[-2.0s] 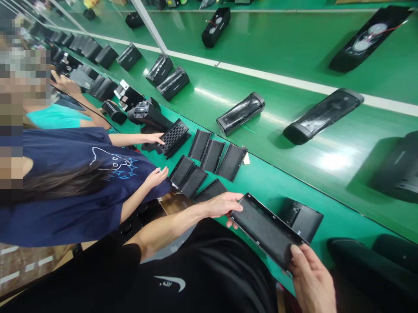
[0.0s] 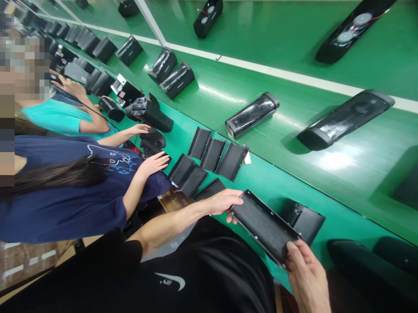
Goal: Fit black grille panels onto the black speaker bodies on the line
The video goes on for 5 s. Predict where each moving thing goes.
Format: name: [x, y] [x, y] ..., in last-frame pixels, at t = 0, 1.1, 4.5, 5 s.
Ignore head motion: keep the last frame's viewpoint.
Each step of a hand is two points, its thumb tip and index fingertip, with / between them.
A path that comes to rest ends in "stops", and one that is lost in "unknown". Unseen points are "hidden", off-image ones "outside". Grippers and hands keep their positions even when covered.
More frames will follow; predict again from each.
black speaker body: [345, 120] [345, 120] [300, 213] [287, 212]
black grille panel: [265, 227] [264, 226] [260, 209] [252, 232]
left hand: [245, 206]/[243, 206] [245, 203]/[244, 205] [257, 194]/[280, 202] [250, 203]/[280, 201]
right hand: [287, 241]/[289, 244] [287, 240]/[290, 245] [276, 226]/[334, 201] [262, 226]/[318, 201]

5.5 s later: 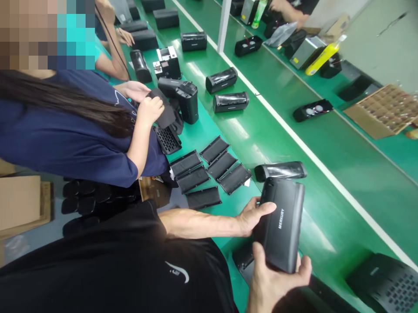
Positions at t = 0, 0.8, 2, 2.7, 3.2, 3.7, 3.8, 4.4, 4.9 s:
black speaker body: [281, 224] [283, 270] [273, 288] [268, 275] [259, 270] [295, 244] [335, 231] [351, 230] [351, 230]
black grille panel: [260, 222] [256, 271] [244, 294] [239, 284] [238, 276] [280, 248] [334, 237] [352, 238] [352, 238]
black grille panel: [234, 178] [234, 178] [234, 178] [234, 178] [234, 178] [234, 178] [234, 178] [234, 178] [238, 187]
black mesh liner cloth: [234, 178] [234, 178] [234, 178] [234, 178] [234, 178] [234, 178] [234, 178] [234, 178] [238, 187]
left hand: [267, 206]/[268, 199] [256, 223]/[260, 211] [233, 248]/[244, 226] [229, 247]/[238, 225] [236, 232]/[237, 221] [271, 206]/[268, 191] [285, 191]/[279, 177] [239, 175]/[236, 175] [231, 170]/[229, 167]
right hand: [262, 245]/[312, 254] [282, 296]/[299, 284] unknown

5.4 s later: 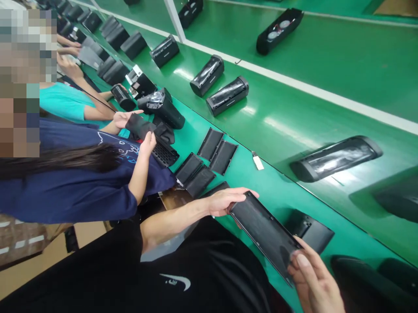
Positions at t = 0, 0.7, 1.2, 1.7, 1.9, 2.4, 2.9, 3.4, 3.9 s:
black grille panel: [266, 233] [273, 242] [273, 237] [271, 230] [277, 237] [277, 237] [279, 239] [281, 240] [284, 240]
black mesh liner cloth: [266, 233] [273, 242] [273, 237] [280, 243] [276, 237] [275, 238] [278, 239] [281, 241] [283, 241]
left hand: [249, 199]/[258, 198] [252, 212]/[260, 203] [252, 200]/[254, 200] [258, 202]/[263, 206] [257, 202]/[259, 205] [258, 213]/[259, 200] [258, 209]/[261, 205] [253, 219]/[268, 206] [251, 223]/[270, 206]
right hand: [297, 252]/[296, 242] [295, 256]/[299, 257] [300, 253]/[301, 259] [283, 234]/[282, 244] [296, 246]/[297, 243] [292, 249]/[300, 256] [301, 254]/[303, 257] [303, 256]/[303, 258] [302, 258]/[305, 260]

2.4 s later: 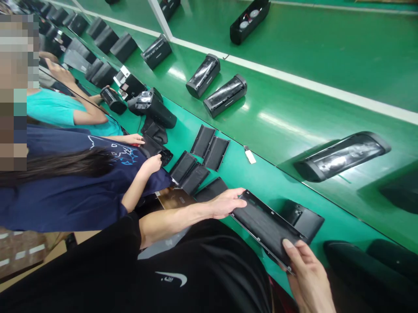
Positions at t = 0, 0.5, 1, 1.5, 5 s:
black speaker body: [342, 156] [342, 156] [342, 156] [342, 156] [257, 202]
black grille panel: [268, 228] [273, 230] [277, 230] [279, 229] [223, 219]
black mesh liner cloth: [266, 229] [272, 231] [277, 231] [279, 230] hidden
left hand: [250, 206]/[252, 194] [250, 202]/[253, 198] [245, 212]/[260, 198] [243, 217]/[262, 199] [259, 187]/[271, 191]
right hand: [284, 239]/[292, 244] [291, 242]/[296, 246] [295, 244]/[296, 246] [293, 246]/[297, 248] [271, 220]/[310, 195]

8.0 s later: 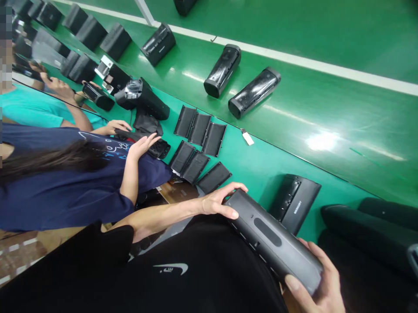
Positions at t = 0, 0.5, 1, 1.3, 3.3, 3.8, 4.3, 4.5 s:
black speaker body: [274, 241] [272, 240] [272, 240] [270, 241] [273, 203] [377, 114] hidden hidden
black grille panel: [260, 256] [259, 255] [259, 255] [259, 256] [270, 206] [389, 113] hidden hidden
left hand: [239, 219]/[247, 192] [239, 228]/[246, 193] [242, 232]/[245, 194] [241, 233]/[243, 195] [247, 185]/[249, 159] [274, 159]/[270, 153] [204, 160]/[204, 162] [203, 172]/[202, 172]
right hand: [287, 271]/[308, 245] [284, 267]/[307, 242] [284, 263]/[304, 241] [282, 259]/[304, 241] [297, 222]/[299, 210] [400, 129]/[368, 131] unknown

